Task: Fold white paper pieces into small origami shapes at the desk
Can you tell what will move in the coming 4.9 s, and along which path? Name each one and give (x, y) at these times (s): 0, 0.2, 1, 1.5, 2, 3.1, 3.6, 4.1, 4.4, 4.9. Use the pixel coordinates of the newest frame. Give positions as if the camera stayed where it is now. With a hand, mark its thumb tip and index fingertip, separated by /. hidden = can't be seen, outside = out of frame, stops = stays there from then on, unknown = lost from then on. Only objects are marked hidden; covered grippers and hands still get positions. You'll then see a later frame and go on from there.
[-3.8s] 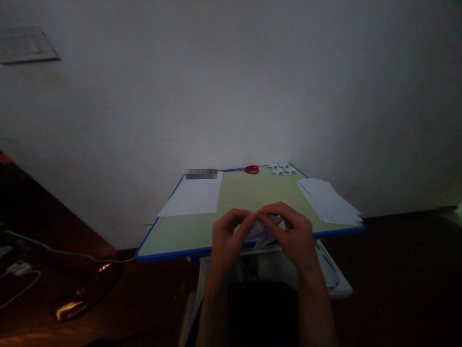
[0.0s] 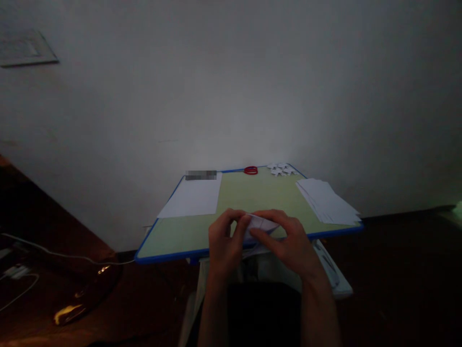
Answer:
folded white paper: (258, 227) (258, 227) (258, 229) (264, 231) (263, 231) (259, 219) (254, 222) (249, 225) (253, 206) (242, 214)
left hand: (248, 217)/(249, 221) (247, 217)/(248, 222) (254, 222)/(251, 229) (260, 223)/(260, 229) (262, 228)/(263, 228) (264, 225)/(255, 220) (253, 216)/(244, 217) (254, 220)/(245, 218) (253, 214)/(248, 208) (241, 210)/(237, 204)
right hand: (253, 230)/(251, 217) (253, 229)/(252, 218) (259, 219)/(257, 219) (265, 217)/(263, 219) (263, 213)/(262, 216) (265, 204)/(268, 203) (266, 205)/(250, 227) (250, 232)/(247, 210) (254, 216)/(267, 188) (259, 222)/(258, 217)

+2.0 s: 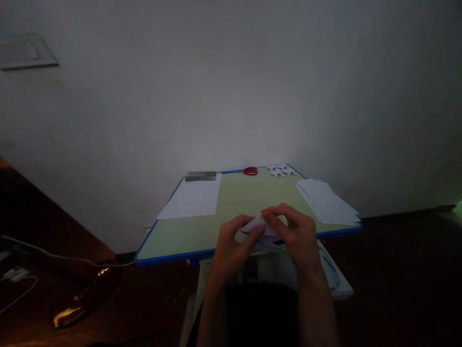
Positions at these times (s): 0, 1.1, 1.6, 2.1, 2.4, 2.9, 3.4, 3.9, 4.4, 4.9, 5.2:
folded white paper: (264, 231) (260, 219) (255, 223) (250, 226) (254, 207) (243, 214) (247, 218) (249, 219) (253, 218) (254, 220) (253, 215)
left hand: (263, 228)/(263, 229) (265, 225)/(256, 220) (254, 216)/(245, 218) (255, 221)/(246, 218) (254, 214)/(248, 209) (242, 211)/(237, 205) (251, 216)/(245, 205) (255, 219)/(251, 209) (260, 218)/(258, 210) (256, 217)/(254, 210) (256, 217)/(252, 210)
right hand: (264, 214)/(263, 217) (266, 205)/(268, 203) (266, 205)/(250, 227) (251, 232)/(248, 210) (255, 216)/(268, 189) (260, 223)/(259, 218) (264, 234)/(258, 226) (262, 240)/(253, 230) (261, 218)/(263, 221) (263, 230)/(262, 231) (261, 218)/(264, 213)

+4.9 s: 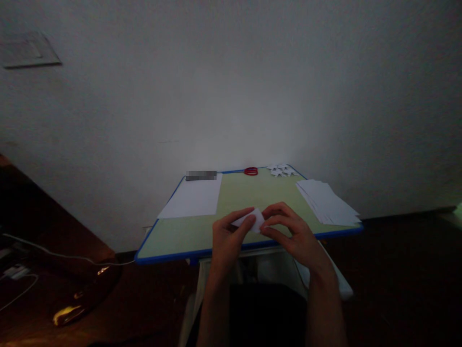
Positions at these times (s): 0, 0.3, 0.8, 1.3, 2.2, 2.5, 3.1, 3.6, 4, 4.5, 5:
left hand: (256, 217)/(254, 210) (255, 216)/(252, 209) (255, 217)/(252, 209) (253, 222)/(252, 215) (252, 219)/(250, 212) (254, 216)/(249, 211) (253, 215)/(247, 208) (254, 215)/(250, 212) (253, 216)/(248, 214) (252, 216)/(248, 214) (246, 214)/(242, 212)
right hand: (262, 230)/(261, 231) (260, 218)/(263, 213) (258, 217)/(255, 208) (259, 236)/(254, 233) (257, 224)/(258, 228) (258, 218)/(258, 209) (258, 219)/(251, 211) (257, 221)/(249, 212) (256, 222)/(248, 213) (255, 222)/(247, 214) (252, 221)/(250, 203)

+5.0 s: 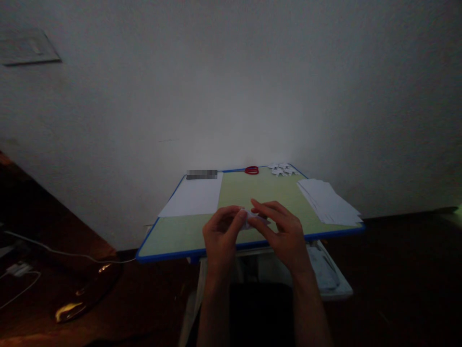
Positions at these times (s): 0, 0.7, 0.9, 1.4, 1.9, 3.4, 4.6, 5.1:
folded white paper: (248, 217) (252, 219) (253, 221) (254, 223) (252, 222) (255, 224) (249, 220) (245, 219)
left hand: (245, 213)/(241, 211) (243, 217)/(240, 215) (243, 218)/(240, 216) (242, 219)/(240, 217) (241, 219)/(238, 218) (238, 220)/(234, 218) (239, 214)/(235, 213) (234, 211)/(229, 211)
right hand: (252, 220)/(249, 202) (252, 222)/(255, 221) (253, 223)/(256, 224) (254, 225)/(257, 226) (253, 223)/(253, 224) (246, 231)/(253, 227) (247, 224)/(250, 217) (245, 229)/(240, 209)

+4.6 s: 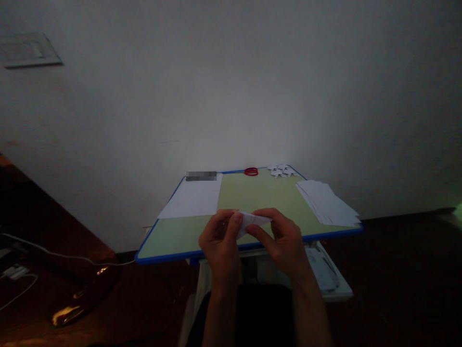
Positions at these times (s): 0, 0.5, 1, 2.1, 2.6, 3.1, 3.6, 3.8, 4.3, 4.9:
folded white paper: (249, 222) (244, 221) (246, 220) (262, 204) (263, 203) (257, 212) (260, 214) stops
left hand: (239, 215)/(234, 214) (233, 212)/(229, 212) (236, 213)/(232, 212) (245, 213)/(244, 211) (248, 211)/(244, 217) (252, 216)/(249, 216) (254, 219)/(251, 221) (254, 220)/(250, 224) (253, 220)/(250, 223) (253, 234)/(263, 221)
right hand: (247, 226)/(249, 219) (244, 230)/(240, 211) (245, 227)/(244, 215) (273, 203)/(277, 203) (272, 204)/(276, 203) (263, 212)/(266, 212) (267, 215)/(270, 217) (264, 215)/(268, 214) (264, 212)/(263, 205) (267, 207)/(267, 201)

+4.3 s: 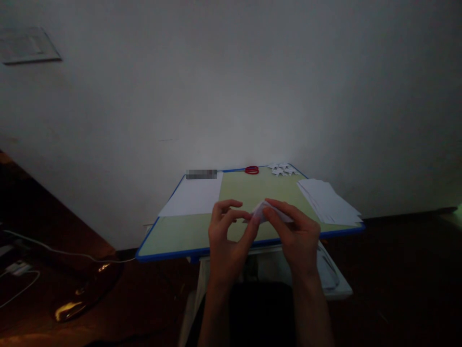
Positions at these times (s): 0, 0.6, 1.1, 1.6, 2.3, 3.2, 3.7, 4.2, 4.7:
folded white paper: (263, 212) (264, 211) (262, 214) (262, 214) (258, 216) (259, 222) (261, 224) (256, 229) (249, 234)
left hand: (254, 219)/(251, 221) (255, 233)/(265, 219) (257, 231)/(263, 218) (256, 218)/(256, 221) (252, 216)/(250, 220) (256, 218)/(252, 223) (259, 218)/(248, 211) (255, 218)/(254, 222) (251, 220)/(249, 226)
right hand: (266, 211)/(265, 203) (269, 205)/(269, 199) (266, 209)/(264, 203) (259, 215)/(257, 209) (257, 218)/(257, 209) (263, 223)/(258, 217) (265, 224)/(259, 219) (259, 224)/(251, 215) (251, 227)/(249, 222)

